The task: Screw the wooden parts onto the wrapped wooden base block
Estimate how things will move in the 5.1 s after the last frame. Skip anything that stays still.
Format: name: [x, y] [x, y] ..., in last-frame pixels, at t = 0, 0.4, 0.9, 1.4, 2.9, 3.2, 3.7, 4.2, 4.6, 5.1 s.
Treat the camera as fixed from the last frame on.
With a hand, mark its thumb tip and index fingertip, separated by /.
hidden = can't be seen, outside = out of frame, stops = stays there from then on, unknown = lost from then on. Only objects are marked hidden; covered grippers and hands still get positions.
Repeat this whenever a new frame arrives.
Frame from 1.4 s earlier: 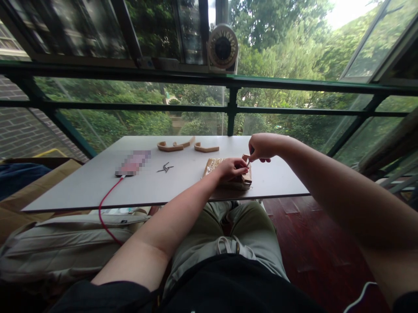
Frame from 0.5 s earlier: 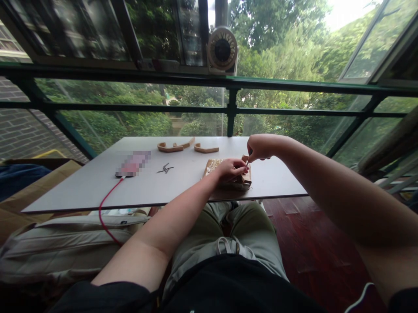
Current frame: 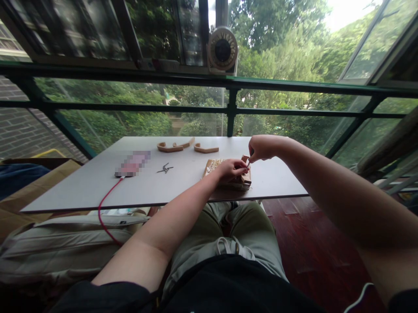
right hand: [252, 163]/[256, 161] [250, 165]/[254, 160] [254, 159]/[249, 153] [249, 154]/[258, 157] [245, 160]/[258, 159] [245, 160]/[256, 161] [247, 164]/[247, 159] [249, 162]/[257, 158] [248, 161]/[258, 160] [247, 162]/[251, 158]

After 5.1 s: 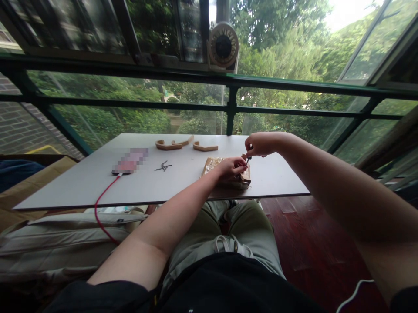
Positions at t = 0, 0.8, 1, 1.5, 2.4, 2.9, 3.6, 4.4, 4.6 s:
right hand: [246, 161]/[251, 156] [248, 163]/[256, 160] [248, 162]/[258, 161] [248, 164]/[255, 161] [253, 161]/[253, 160] [249, 163]/[257, 161] [259, 154]/[252, 149] [248, 147]/[259, 154] [244, 147]/[260, 155]

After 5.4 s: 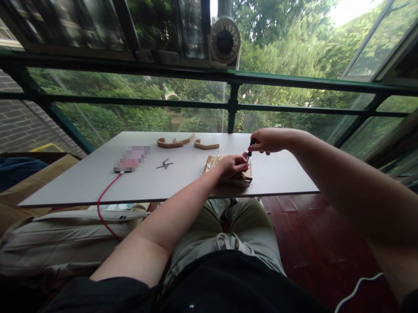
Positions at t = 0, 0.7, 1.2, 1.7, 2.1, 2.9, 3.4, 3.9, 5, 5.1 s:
right hand: [250, 150]/[255, 150] [254, 156]/[258, 157] [251, 158]/[262, 158] [252, 157]/[257, 155] [257, 154]/[254, 153] [250, 153]/[258, 155] [256, 153]/[254, 152] [251, 151]/[263, 154] [255, 152]/[253, 151] [254, 151]/[255, 152]

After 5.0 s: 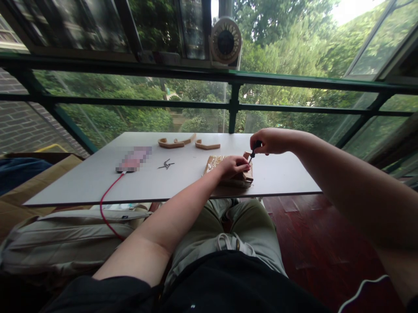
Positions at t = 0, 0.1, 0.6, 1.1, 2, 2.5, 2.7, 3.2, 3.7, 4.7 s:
right hand: [256, 152]/[254, 151] [255, 152]/[255, 152] [252, 151]/[262, 153] [254, 157]/[251, 150] [254, 158]/[256, 158] [252, 159]/[260, 159] [253, 159]/[254, 156] [255, 153]/[253, 153] [251, 157]/[254, 154] [255, 157]/[254, 154]

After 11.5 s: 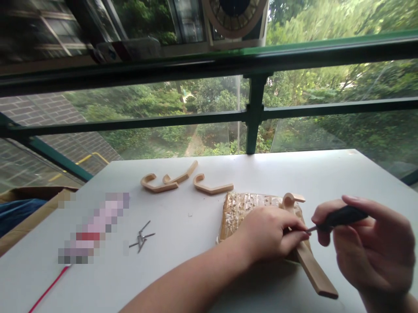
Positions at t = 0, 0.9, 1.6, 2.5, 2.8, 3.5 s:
right hand: [338, 235]/[351, 202] [328, 236]/[357, 206] [329, 229]/[325, 213] [324, 230]/[331, 219] [348, 230]/[362, 196] [332, 231]/[361, 204]

